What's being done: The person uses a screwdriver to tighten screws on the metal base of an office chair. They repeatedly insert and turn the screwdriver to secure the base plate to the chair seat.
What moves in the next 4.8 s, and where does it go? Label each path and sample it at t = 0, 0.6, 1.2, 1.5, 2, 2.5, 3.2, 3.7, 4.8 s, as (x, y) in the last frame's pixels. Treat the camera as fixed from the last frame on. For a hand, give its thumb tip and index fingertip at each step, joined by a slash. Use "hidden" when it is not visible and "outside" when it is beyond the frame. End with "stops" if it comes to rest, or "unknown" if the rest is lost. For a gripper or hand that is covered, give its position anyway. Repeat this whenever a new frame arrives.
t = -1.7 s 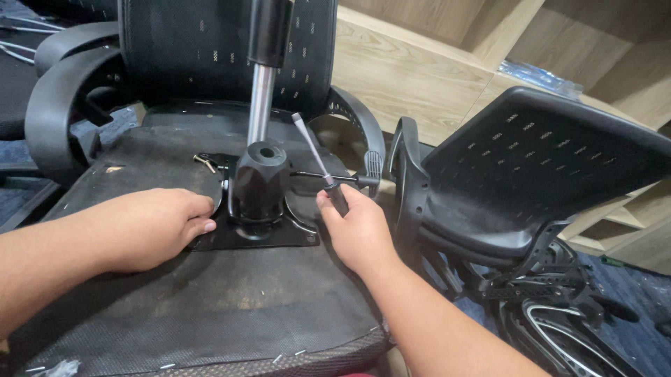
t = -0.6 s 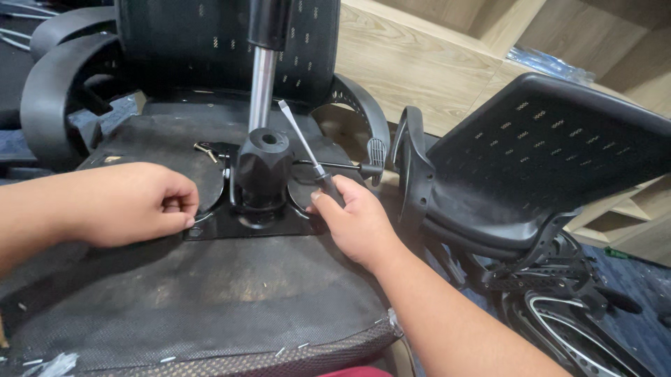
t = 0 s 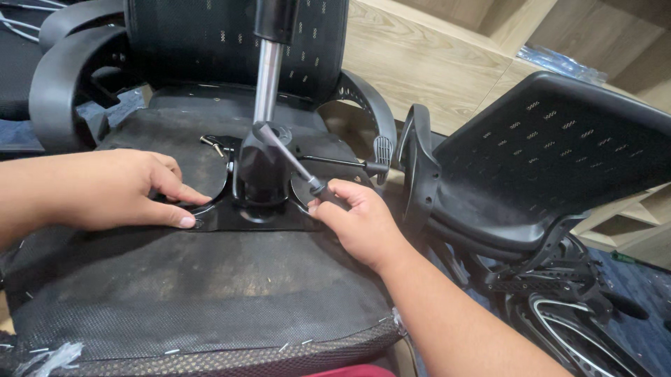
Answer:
black-handled flathead screwdriver: (313, 184) (271, 206) (152, 142) (172, 161) (165, 177) (168, 183) (170, 183) (165, 180) (170, 171)
small metal screw: (207, 141) (207, 141) (207, 141) (207, 141) (207, 141) (207, 141) (212, 149) hidden (121, 157)
left hand: (191, 226)/(203, 209) (194, 219)/(194, 213) (194, 215)/(203, 206) (193, 218)/(184, 218) (200, 206)/(204, 208) (204, 158)/(197, 145) (207, 151)/(198, 151) (115, 149)/(121, 147) (118, 158)/(108, 151)
right hand: (314, 208)/(312, 210) (286, 222)/(280, 183) (163, 188)/(177, 158) (187, 196)/(203, 182) (181, 202)/(202, 201) (186, 211)/(209, 210) (188, 214)/(208, 213) (183, 208)/(204, 202) (186, 203)/(207, 199)

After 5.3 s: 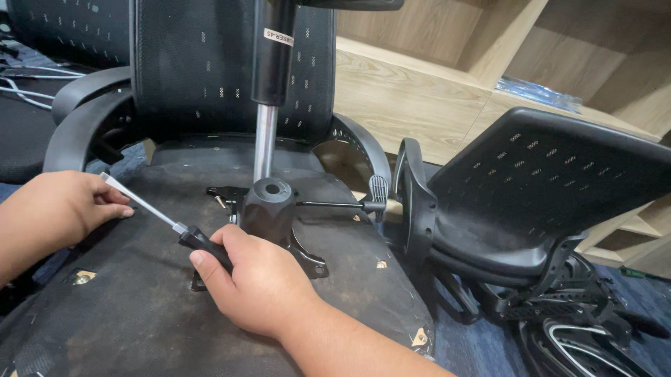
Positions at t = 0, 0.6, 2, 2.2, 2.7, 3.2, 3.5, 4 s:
small metal screw: (128, 211) (129, 209) hidden (130, 212) (131, 211) (131, 213) (112, 236) (68, 287)
left hand: (124, 214)/(116, 212) (118, 215)/(119, 211) (126, 214)/(124, 212) (125, 214)/(119, 214) (126, 213)/(128, 209) (127, 208)/(117, 208) (114, 217)/(112, 214) (70, 300)/(79, 294)

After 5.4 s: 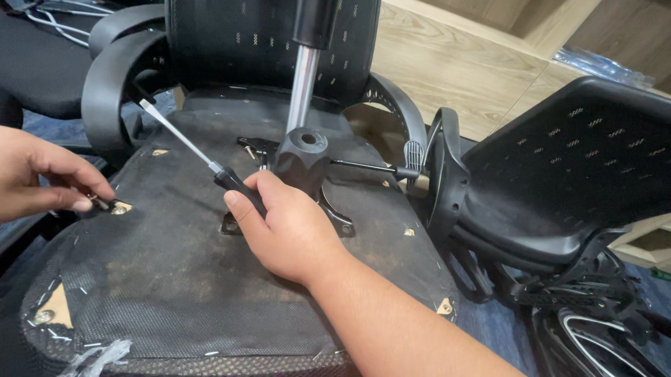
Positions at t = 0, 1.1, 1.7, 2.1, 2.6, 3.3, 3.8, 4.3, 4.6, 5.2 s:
black-handled flathead screwdriver: (215, 168) (234, 151) (206, 151) (211, 185) (183, 170) (168, 162) (155, 159) (147, 150) (122, 134) (107, 142)
small metal screw: (100, 202) (239, 193) hidden hidden hidden hidden hidden hidden hidden hidden
left hand: (97, 206)/(109, 195) (237, 198)/(241, 190) (116, 191)/(125, 165) (72, 244)/(97, 208) (64, 250)/(99, 205) (67, 256)/(98, 208) (72, 253)/(104, 208) (74, 255)/(104, 209) (76, 257)/(109, 212) (79, 123)/(106, 118)
right hand: (229, 199)/(246, 198) (248, 187)/(256, 180) (248, 211)/(257, 175) (237, 192)/(257, 164) (210, 134)/(245, 117) (179, 119)/(215, 104) (161, 116)/(200, 97) (152, 105)/(182, 70) (84, 72)/(107, 45) (18, 50)/(47, 39)

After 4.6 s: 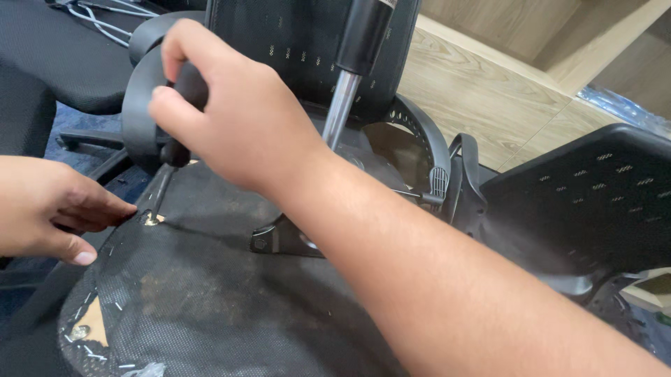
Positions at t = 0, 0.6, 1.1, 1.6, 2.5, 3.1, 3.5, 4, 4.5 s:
black-handled flathead screwdriver: (175, 154) (148, 153) (153, 147) (148, 155) (150, 147) stops
left hand: (93, 258)/(129, 213) (120, 129)/(145, 125) (145, 126)/(167, 141) (142, 137)/(163, 146) (154, 141)/(158, 137) (163, 148)/(168, 147) (164, 158)/(167, 154) (164, 162)/(165, 161) (162, 164)/(163, 165)
right hand: (151, 93)/(173, 68) (89, 67)/(114, 56) (97, 60)/(122, 50) (88, 74)/(110, 63) (88, 79)/(113, 54) (104, 66)/(127, 32) (102, 66)/(124, 60) (100, 66)/(120, 50) (107, 69)/(131, 41)

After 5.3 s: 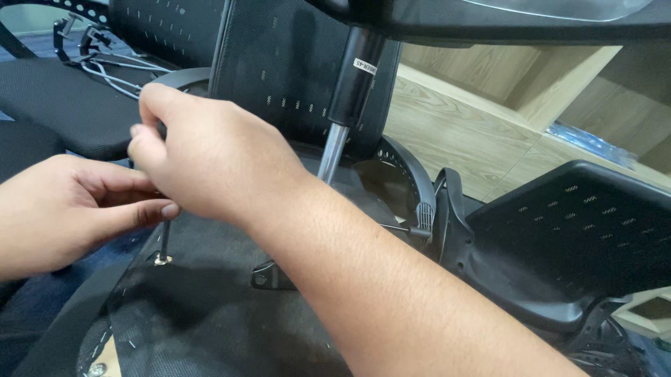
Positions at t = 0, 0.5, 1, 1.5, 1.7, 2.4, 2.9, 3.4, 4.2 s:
left hand: (167, 210)/(175, 205) (163, 209)/(173, 204) (166, 209)/(171, 206) (165, 212)/(174, 205) (165, 215)/(174, 207) (163, 216)/(164, 217) (161, 216)/(168, 213) (162, 213)/(170, 207) (156, 215)/(158, 214)
right hand: (134, 134)/(159, 124) (139, 137)/(151, 107) (140, 144)/(162, 107) (139, 135)/(157, 114) (128, 139)/(161, 133) (126, 143)/(150, 121) (118, 140)/(143, 117) (129, 143)/(150, 121) (124, 154)/(152, 123)

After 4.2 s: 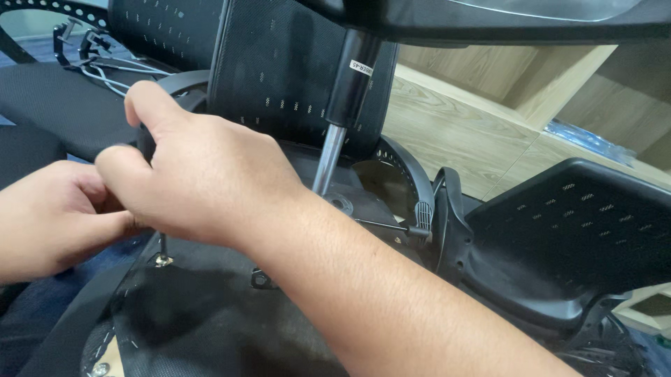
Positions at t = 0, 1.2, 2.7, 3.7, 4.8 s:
right hand: (123, 157)/(149, 126) (129, 149)/(153, 135) (134, 147)/(142, 124) (132, 151)/(145, 135) (128, 143)/(147, 121)

